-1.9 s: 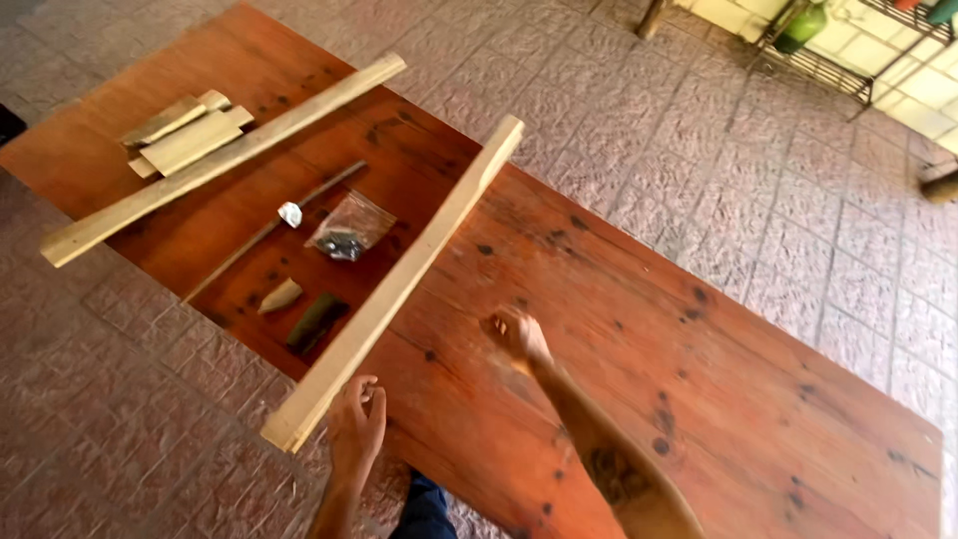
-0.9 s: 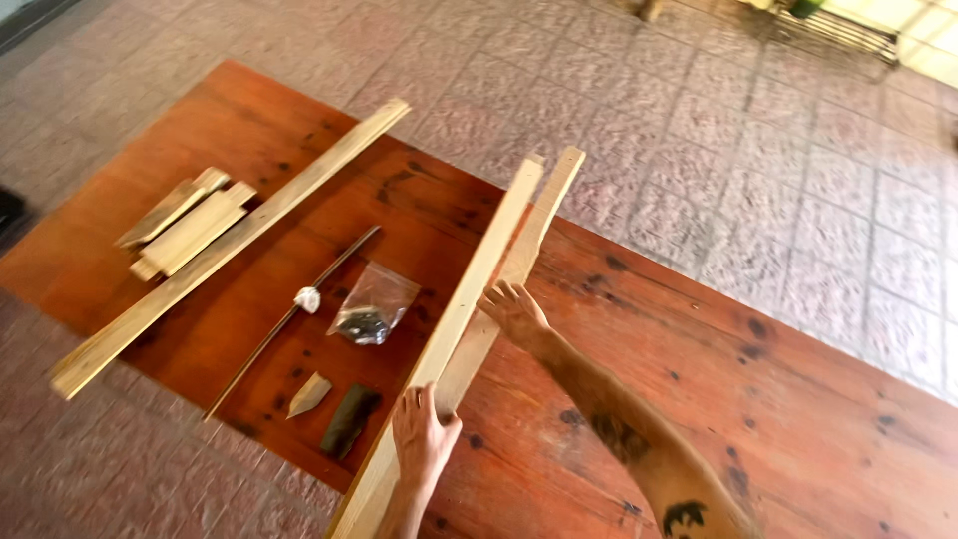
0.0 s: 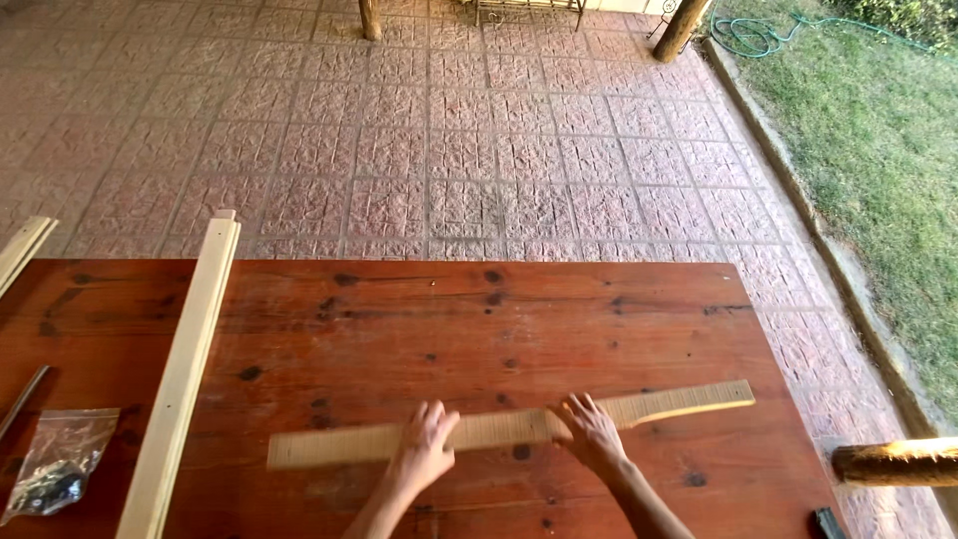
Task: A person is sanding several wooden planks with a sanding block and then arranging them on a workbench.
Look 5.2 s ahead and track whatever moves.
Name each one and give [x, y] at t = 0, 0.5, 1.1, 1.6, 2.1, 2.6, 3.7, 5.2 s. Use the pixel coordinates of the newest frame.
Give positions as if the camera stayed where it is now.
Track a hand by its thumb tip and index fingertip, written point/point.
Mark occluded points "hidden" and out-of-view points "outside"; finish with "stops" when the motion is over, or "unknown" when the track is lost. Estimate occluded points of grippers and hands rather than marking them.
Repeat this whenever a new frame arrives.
wooden plank with a wavy, tapered edge: [512, 430] [529, 326] [525, 321] stops
pale straight wooden plank: [168, 404] [168, 404] [168, 404] [168, 404] [168, 404] [168, 404] [197, 405] [541, 474]
left hand: [442, 446]/[454, 417] [458, 346]/[462, 322] [457, 337]/[461, 313] [487, 465]/[493, 467] outside outside [166, 516]/[138, 490] [466, 503]/[467, 472]
right hand: [551, 441]/[546, 403] [550, 343]/[549, 316] [547, 336]/[545, 310] [518, 411]/[511, 402] outside [227, 430]/[210, 417] [234, 363]/[210, 362] [603, 490]/[593, 454]

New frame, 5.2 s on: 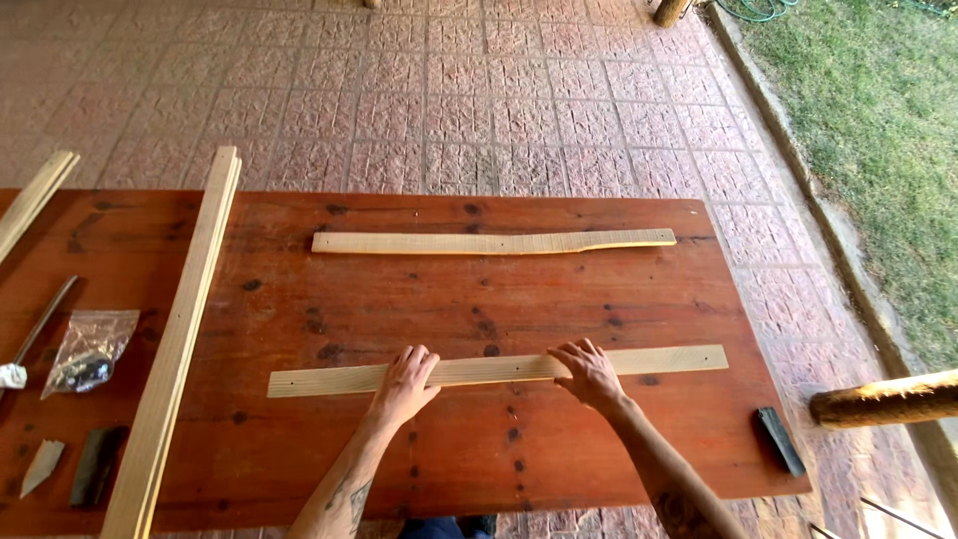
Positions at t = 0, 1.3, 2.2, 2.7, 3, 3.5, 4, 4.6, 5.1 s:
pale straight wooden plank: [501, 368] [492, 279] stops
darker rough-sawn wooden plank: [180, 332] [180, 332] [180, 332] [180, 332] [180, 332] [192, 313] [201, 314] [412, 445] [481, 450]
left hand: [434, 391]/[434, 364] [437, 294]/[437, 267] [395, 453]/[397, 438] [233, 453]/[225, 440] [158, 409]/[135, 403] [176, 381]/[144, 363] [153, 398]/[136, 369] [355, 485]/[356, 444] [418, 474]/[425, 430]
right hand: [558, 383]/[549, 352] [541, 294]/[531, 272] [487, 437]/[473, 432] [347, 370]/[336, 372] [230, 318]/[221, 312] [223, 289]/[175, 281] [233, 289]/[203, 280] [459, 449]/[460, 409] [542, 471]/[532, 427]

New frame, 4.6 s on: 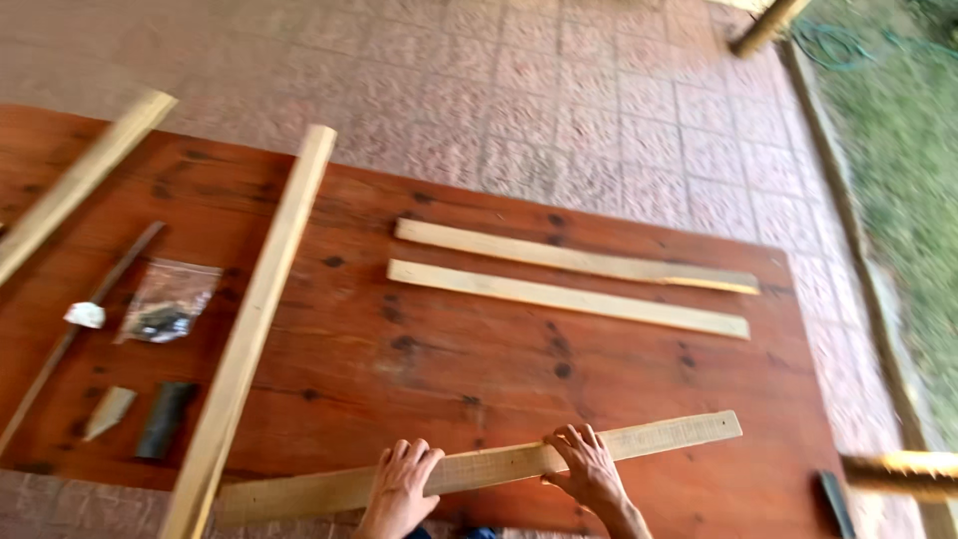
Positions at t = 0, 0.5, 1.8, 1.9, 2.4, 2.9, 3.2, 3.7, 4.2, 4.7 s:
darker rough-sawn wooden plank: [491, 466] [546, 477] [560, 344] [561, 345] [568, 344] [570, 345] [569, 334] stops
left hand: [434, 498]/[441, 457] [495, 497]/[510, 454] [515, 351]/[519, 324] [516, 351]/[519, 322] [517, 349]/[521, 323] [519, 348]/[522, 322] [531, 370]/[532, 357] [507, 478]/[504, 460] [334, 436]/[325, 421] [247, 359]/[224, 346]
right hand: [539, 480]/[546, 439] [614, 515]/[612, 469] [613, 361]/[606, 337] [613, 360]/[607, 337] [618, 360]/[610, 337] [610, 363]/[613, 337] [611, 396]/[609, 389] [595, 487]/[586, 484] [445, 394]/[440, 390] [311, 273]/[300, 272]

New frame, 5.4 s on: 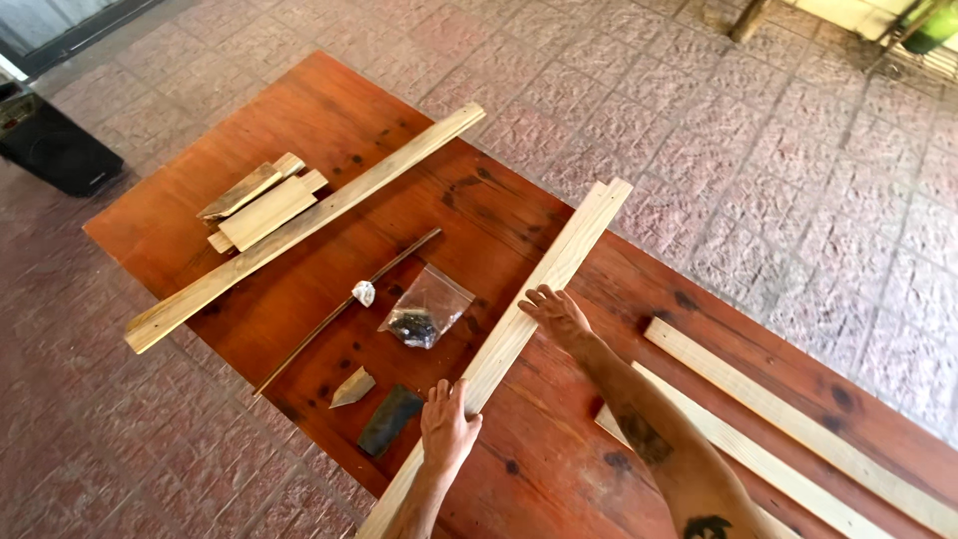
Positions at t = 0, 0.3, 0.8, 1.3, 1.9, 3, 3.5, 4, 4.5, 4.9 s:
pale wooden plank with long grain lines: [495, 356] [566, 461] outside outside outside outside stops
left hand: [473, 416]/[464, 389] [512, 513]/[520, 479] outside outside outside outside outside outside [509, 516]/[498, 479] [470, 431]/[451, 389]
right hand: [542, 321]/[521, 305] [627, 444]/[614, 417] outside outside outside outside outside outside [615, 513]/[606, 487] [565, 359]/[565, 335]

